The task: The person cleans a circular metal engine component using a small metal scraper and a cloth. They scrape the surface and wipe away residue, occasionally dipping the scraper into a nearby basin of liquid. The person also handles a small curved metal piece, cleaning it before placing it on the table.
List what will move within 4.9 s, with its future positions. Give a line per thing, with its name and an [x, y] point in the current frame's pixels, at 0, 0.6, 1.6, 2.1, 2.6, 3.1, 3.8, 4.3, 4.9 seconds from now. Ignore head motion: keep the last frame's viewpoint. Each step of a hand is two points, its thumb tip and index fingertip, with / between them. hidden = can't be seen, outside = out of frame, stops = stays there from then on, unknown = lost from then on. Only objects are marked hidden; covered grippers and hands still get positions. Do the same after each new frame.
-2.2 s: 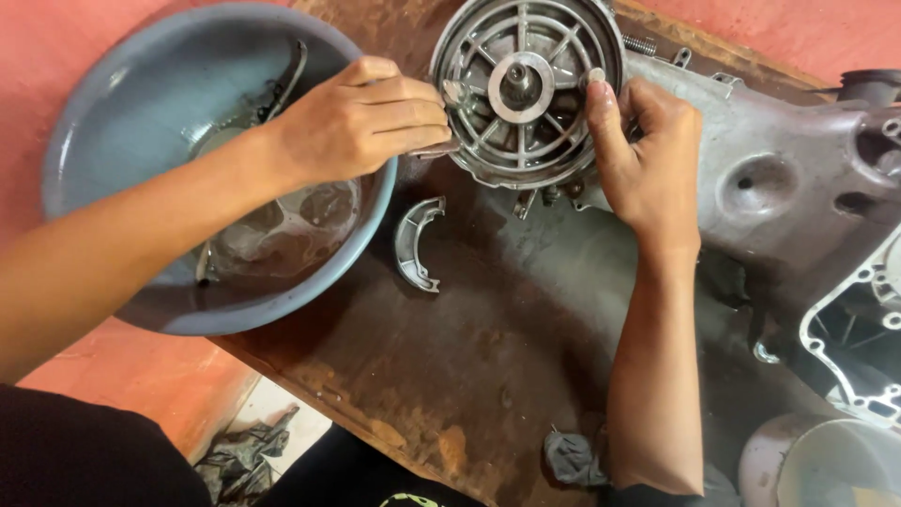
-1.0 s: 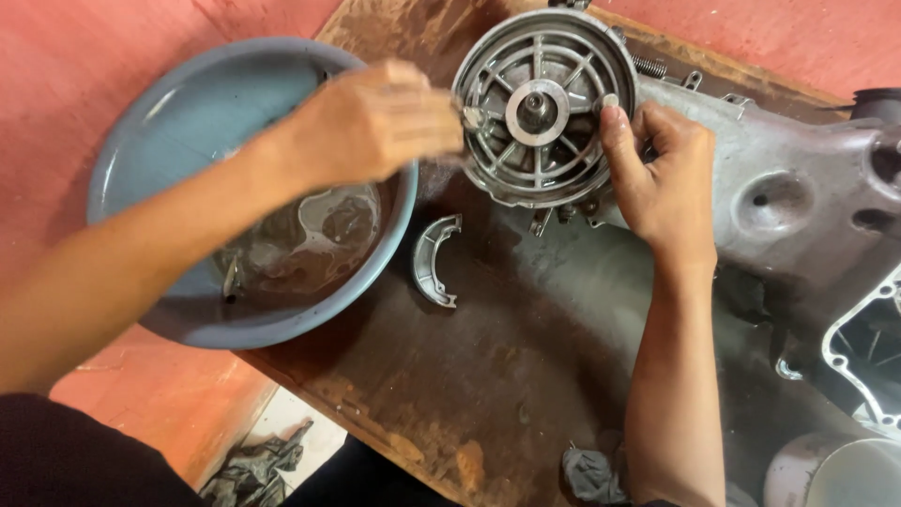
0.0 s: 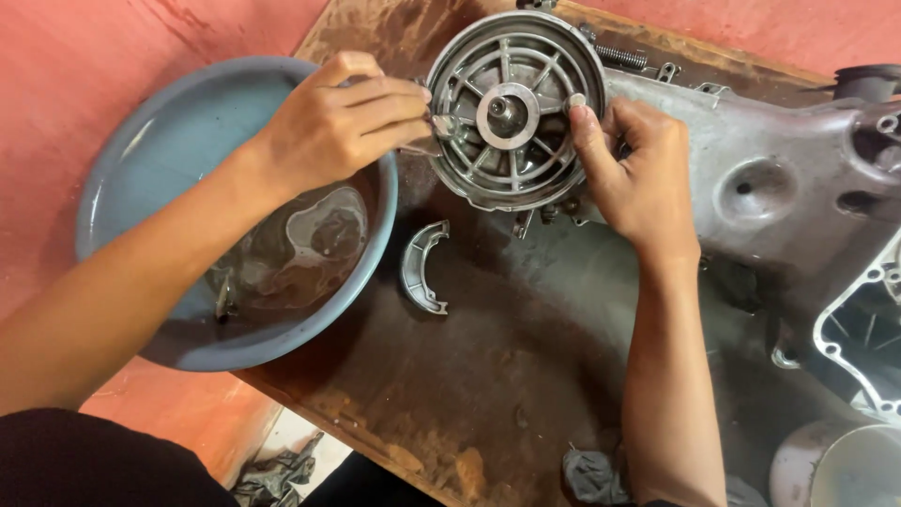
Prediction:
folded dark brown abrasive sheet: [420, 145] [431, 172] [432, 164] [426, 127] [437, 174] [423, 135] [424, 123] [482, 210] [463, 193]
left hand: [408, 127]/[424, 126] [436, 162]/[438, 160] [424, 152]/[434, 152] [411, 133]/[424, 105] [408, 192]/[434, 167] [405, 133]/[417, 130] [414, 117]/[415, 109] [446, 242]/[478, 213] [444, 190]/[456, 184]
right hand: [575, 111]/[611, 154] [581, 111]/[617, 153] [580, 108]/[614, 153] [578, 112]/[613, 155] [574, 114]/[612, 157] [574, 115]/[611, 158] [611, 94]/[609, 152] stops

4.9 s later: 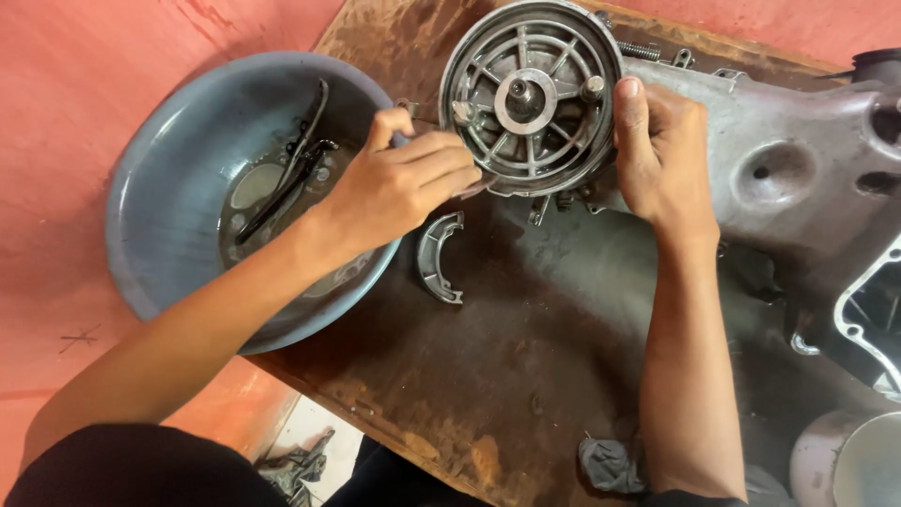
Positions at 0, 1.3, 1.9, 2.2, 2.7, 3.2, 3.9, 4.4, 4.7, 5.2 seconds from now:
folded dark brown abrasive sheet: [477, 183] [551, 193] [576, 186] [460, 160] [549, 157] [527, 156] [548, 182] [557, 179] [593, 146] [581, 144]
left hand: [458, 181]/[470, 175] [531, 202]/[557, 171] [547, 194]/[568, 168] [434, 159]/[451, 144] [525, 216]/[553, 167] [536, 212]/[522, 157] [522, 181]/[539, 167] [537, 191]/[549, 172] [581, 187]/[593, 156] [590, 244]/[582, 155]
right hand: [626, 80]/[626, 138] [621, 75]/[623, 135] [755, 59]/[669, 137] [731, 63]/[645, 140] [642, 77]/[634, 143] [637, 80]/[632, 145] [629, 97]/[633, 154] [633, 94]/[634, 151] [638, 88]/[634, 150] [708, 67]/[648, 149]

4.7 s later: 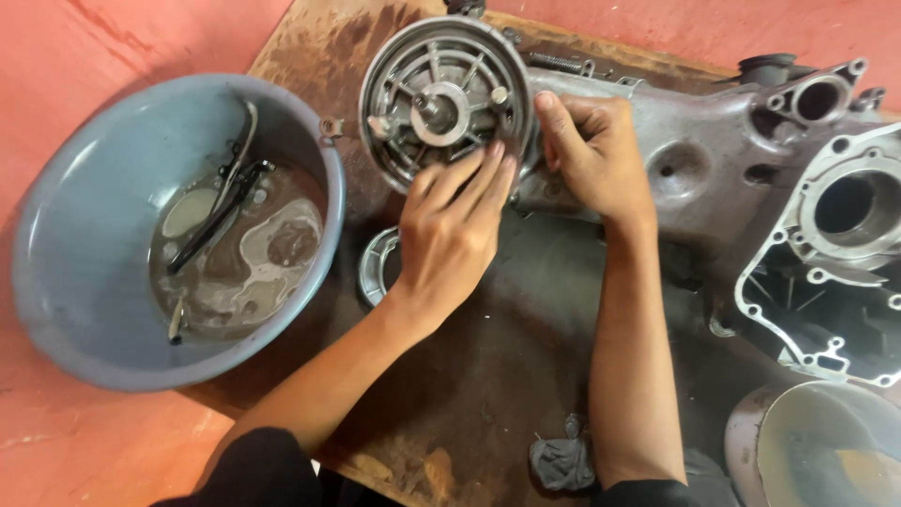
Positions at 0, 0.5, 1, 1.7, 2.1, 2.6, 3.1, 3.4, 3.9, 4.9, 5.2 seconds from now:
folded dark brown abrasive sheet: [504, 152] [496, 150] [503, 163] [395, 173] [423, 169] [398, 166] [395, 161] [411, 157] [369, 169] [405, 152] [483, 168]
left hand: [498, 191]/[505, 161] [517, 245]/[495, 161] [504, 223]/[495, 157] [382, 191]/[390, 155] [412, 186]/[410, 162] [404, 168]/[390, 136] [415, 158]/[395, 144] [434, 171]/[415, 161] [382, 172]/[373, 152] [421, 158]/[415, 150] [478, 202]/[473, 164]
right hand: [543, 96]/[550, 154] [596, 74]/[561, 152] [538, 103]/[556, 147] [536, 98]/[559, 148] [549, 90]/[555, 148] [543, 92]/[552, 144] [541, 99]/[550, 150] [538, 104]/[554, 154] stops

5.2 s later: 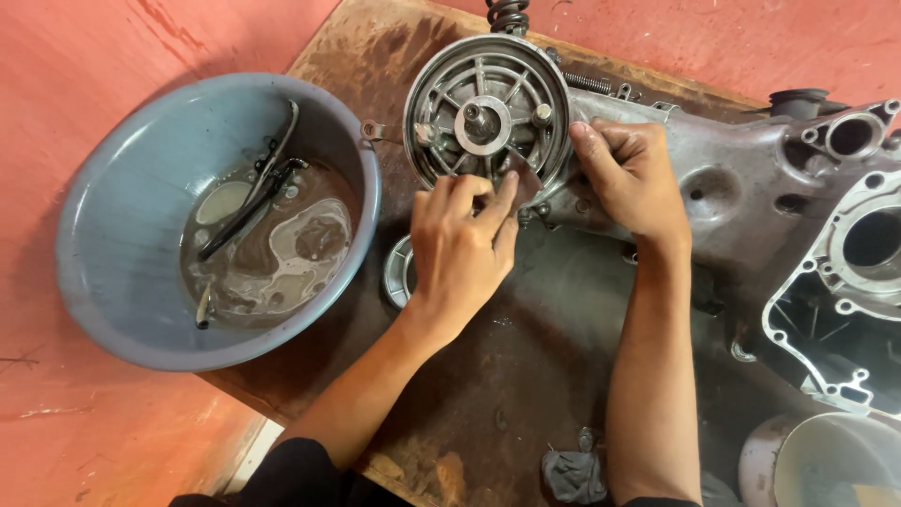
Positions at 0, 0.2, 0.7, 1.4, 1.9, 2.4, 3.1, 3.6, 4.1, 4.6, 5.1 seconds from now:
folded dark brown abrasive sheet: [520, 179] [519, 176] [373, 85] [479, 64] [487, 67] [513, 79] [527, 75] [534, 83] [543, 81] [532, 80] [520, 87]
left hand: [511, 211]/[511, 175] [501, 207]/[513, 170] [381, 100]/[377, 61] [487, 81]/[494, 58] [467, 82]/[467, 43] [510, 108]/[515, 65] [511, 106]/[530, 65] [509, 110]/[518, 56] [514, 84]/[527, 59] [509, 96]/[525, 64] [494, 94]/[506, 66]
right hand: [577, 126]/[581, 173] [575, 127]/[592, 175] [581, 123]/[597, 177] [575, 128]/[588, 178] [575, 130]/[587, 179] [569, 128]/[585, 103] [552, 110]/[558, 111] [553, 107]/[558, 106] [581, 122]/[576, 82] [580, 114]/[578, 96] [582, 115]/[580, 97]

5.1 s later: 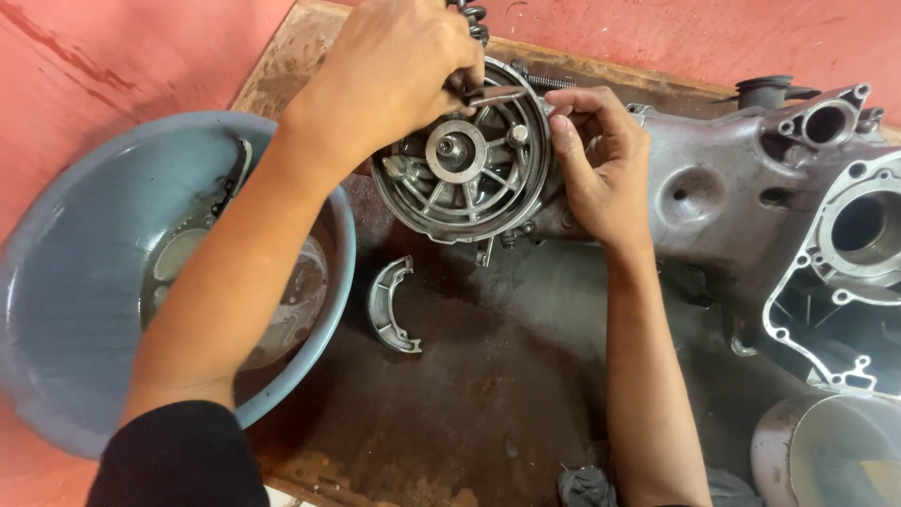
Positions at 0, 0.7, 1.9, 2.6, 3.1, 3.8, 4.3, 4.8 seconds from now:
folded dark brown abrasive sheet: [489, 96] [480, 121] [497, 233] [609, 142] [489, 61] [450, 82] [514, 97] [500, 84]
left hand: [461, 105]/[471, 75] [454, 118]/[492, 107] [494, 256]/[475, 239] [521, 293]/[518, 232] [505, 311]/[493, 244] [491, 308]/[483, 245] [502, 329]/[483, 245] [506, 343]/[489, 246]
right hand: [556, 118]/[551, 99] [562, 120]/[553, 110] [546, 290]/[525, 216] [598, 172]/[619, 121] [483, 71]/[482, 46] [451, 95]/[453, 65] [525, 110]/[518, 90] [506, 94]/[490, 69]

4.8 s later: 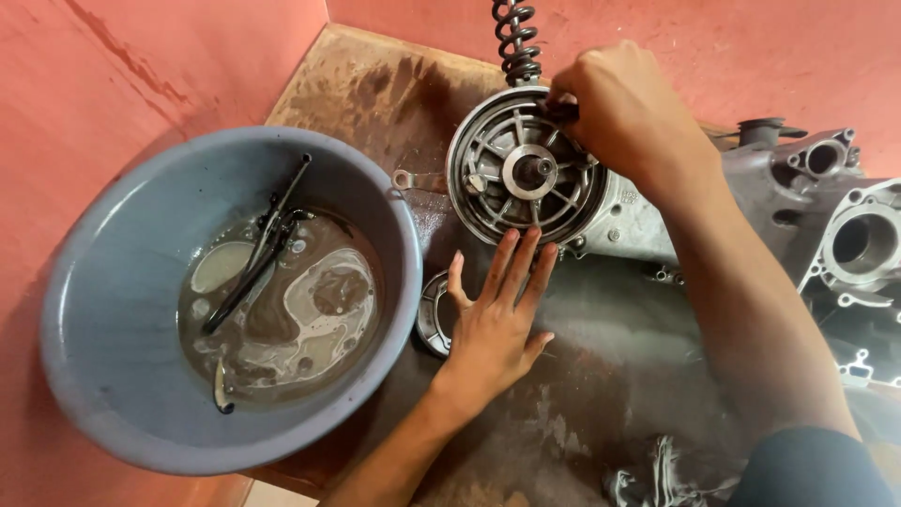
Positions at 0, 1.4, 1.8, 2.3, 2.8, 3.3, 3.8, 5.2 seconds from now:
folded dark brown abrasive sheet: [560, 108] [577, 114] [575, 106] [577, 107] [593, 141] [609, 174] [609, 169] [571, 225]
left hand: [550, 336]/[550, 247] [584, 271]/[576, 220] [621, 195]/[604, 163] [611, 158]/[595, 156] [606, 168]/[595, 165] [599, 212]/[587, 203] [609, 203]/[598, 202] [539, 237]/[529, 238]
right hand: [564, 118]/[552, 96] [583, 123]/[566, 94] [575, 120]/[564, 90] [574, 127]/[578, 93] [577, 100]/[574, 101] [625, 160]/[608, 147] [631, 169]/[612, 155] [597, 232]/[571, 216]

